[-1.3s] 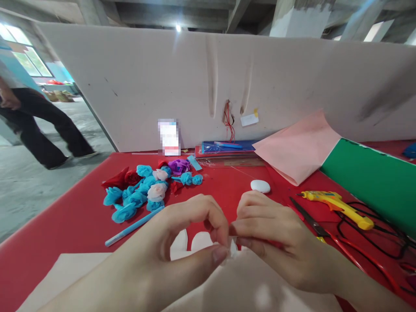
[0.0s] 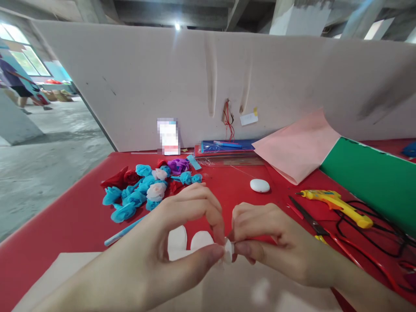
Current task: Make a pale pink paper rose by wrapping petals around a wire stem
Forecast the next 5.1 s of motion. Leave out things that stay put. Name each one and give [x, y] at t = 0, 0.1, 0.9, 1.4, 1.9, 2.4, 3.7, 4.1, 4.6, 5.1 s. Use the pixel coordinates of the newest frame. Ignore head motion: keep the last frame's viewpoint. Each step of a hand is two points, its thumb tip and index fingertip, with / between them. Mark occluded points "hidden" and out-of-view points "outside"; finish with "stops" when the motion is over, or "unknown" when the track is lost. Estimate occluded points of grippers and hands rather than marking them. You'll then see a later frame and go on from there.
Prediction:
pale pink paper rose on wire stem: [228, 250] [229, 251] [229, 277] [237, 292] [239, 275] [233, 268] [224, 206] [225, 214] [219, 225] [224, 226]
left hand: [219, 244]/[222, 256] [220, 247]/[223, 258] [228, 248]/[235, 258] [227, 271]/[235, 279] [236, 255]/[240, 268] [232, 267]/[238, 271] [205, 209]/[215, 222] [204, 220]/[209, 235] [199, 234]/[198, 252] [206, 236]/[199, 253]
right hand: [233, 248]/[244, 282] [233, 247]/[238, 278] [234, 258]/[232, 282] [239, 263]/[239, 284] [243, 253]/[244, 279] [239, 249]/[246, 278] [231, 218]/[228, 250] [238, 238]/[231, 250] [236, 250]/[229, 257] [241, 255]/[229, 250]

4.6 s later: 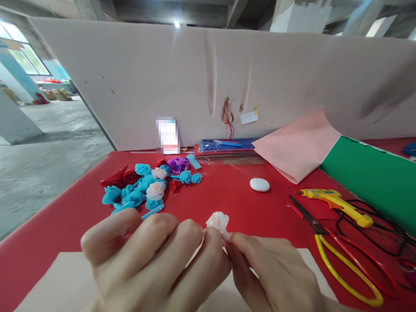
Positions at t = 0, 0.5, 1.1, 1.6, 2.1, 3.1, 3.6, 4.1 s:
pale pink paper rose on wire stem: [218, 224] [223, 226] [217, 235] [218, 250] [245, 225] [238, 219] [232, 211] [224, 208]
left hand: [198, 233]/[197, 252] [205, 235]/[198, 253] [203, 242]/[197, 261] [220, 245]/[234, 231] [232, 241]/[244, 238] [238, 253]/[244, 217] [234, 223]/[243, 248] [229, 212]/[231, 233]
right hand: [235, 250]/[228, 256] [240, 255]/[228, 249] [235, 249]/[228, 253] [235, 242]/[226, 235] [244, 223]/[240, 260] [242, 222]/[238, 250] [234, 216]/[236, 251] [228, 221]/[220, 250]

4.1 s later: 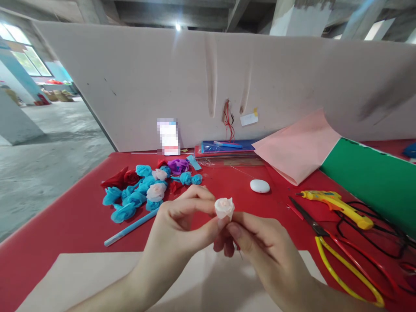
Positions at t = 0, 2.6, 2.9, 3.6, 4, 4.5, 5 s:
pale pink paper rose on wire stem: [224, 210] [230, 239] [229, 230] [245, 241] [250, 255] [252, 257] [239, 227]
left hand: [229, 214]/[231, 235] [209, 254]/[222, 264] unknown

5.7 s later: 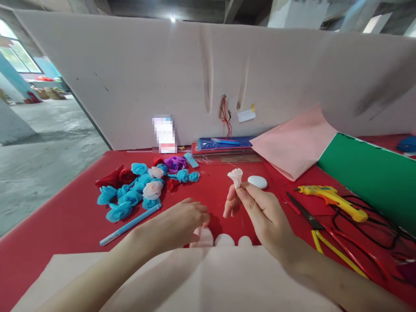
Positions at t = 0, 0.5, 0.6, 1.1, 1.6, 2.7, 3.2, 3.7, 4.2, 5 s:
pale pink paper rose on wire stem: [236, 179] [217, 197] [216, 202] [214, 205] [215, 204] [213, 207] [224, 189] [239, 224] [234, 203] [224, 217]
pale pink paper petal: [204, 237] [206, 238] [206, 239] [204, 238] [205, 238] [202, 236] [205, 202] [204, 203] [213, 203] [204, 213]
left hand: [205, 238]/[207, 228] [205, 239]/[207, 229] [204, 240]/[206, 230] [201, 237]/[203, 227] [201, 240]/[203, 230] [199, 232]/[197, 228] [200, 200]/[192, 202] [196, 195]/[214, 198] [221, 211]/[232, 215] [221, 222]/[229, 241]
right hand: [238, 188]/[228, 205] [220, 202]/[222, 223] [218, 205]/[219, 226] [215, 203]/[216, 226] [215, 203]/[219, 225] [214, 211]/[217, 226] [226, 194]/[221, 210] [240, 221]/[224, 228] [235, 216]/[234, 253] [226, 232]/[212, 238]

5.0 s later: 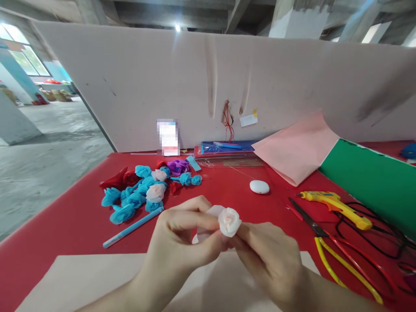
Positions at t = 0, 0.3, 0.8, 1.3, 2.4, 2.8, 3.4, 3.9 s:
pale pink paper rose on wire stem: [229, 222] [234, 234] [240, 243] [241, 240] [238, 224] [236, 232] [237, 228] [237, 234]
pale pink paper petal: [211, 218] [215, 220] [208, 225] [208, 227] [225, 204] [232, 209] [232, 210] [232, 220]
left hand: [226, 227]/[235, 246] [222, 230]/[238, 246] [232, 239]/[247, 246] [231, 236]/[246, 241] [223, 206]/[223, 218] [224, 232]/[233, 210] [232, 234]/[255, 216] [237, 236]/[255, 223]
right hand: [231, 238]/[217, 243] [235, 237]/[217, 239] [235, 243]/[222, 259] [239, 241]/[222, 245] [240, 225]/[223, 233] [238, 229]/[226, 249] [233, 226]/[231, 253] [237, 235]/[220, 239]

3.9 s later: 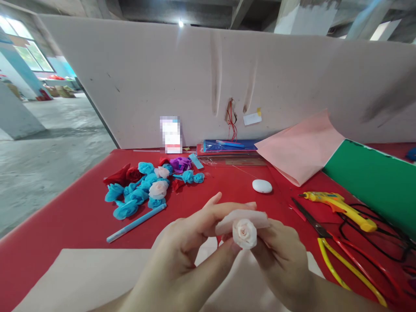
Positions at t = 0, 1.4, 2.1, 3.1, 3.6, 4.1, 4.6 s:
pale pink paper rose on wire stem: [244, 233] [245, 203] [243, 207] [234, 211] [229, 221] [229, 220] [224, 226]
pale pink paper petal: [240, 218] [240, 205] [246, 207] [237, 210] [230, 218] [234, 218] [230, 224]
left hand: [245, 234]/[264, 222] [243, 219]/[248, 243] [241, 227]/[256, 227] [236, 228]/[248, 214] [245, 240]/[247, 211] [244, 246]/[241, 218] [235, 251]/[248, 220]
right hand: [245, 233]/[226, 237] [242, 222]/[234, 252] [239, 227]/[226, 259] [231, 233]/[226, 272] [232, 244]/[232, 286] [222, 250]/[236, 287] [226, 250]/[233, 289]

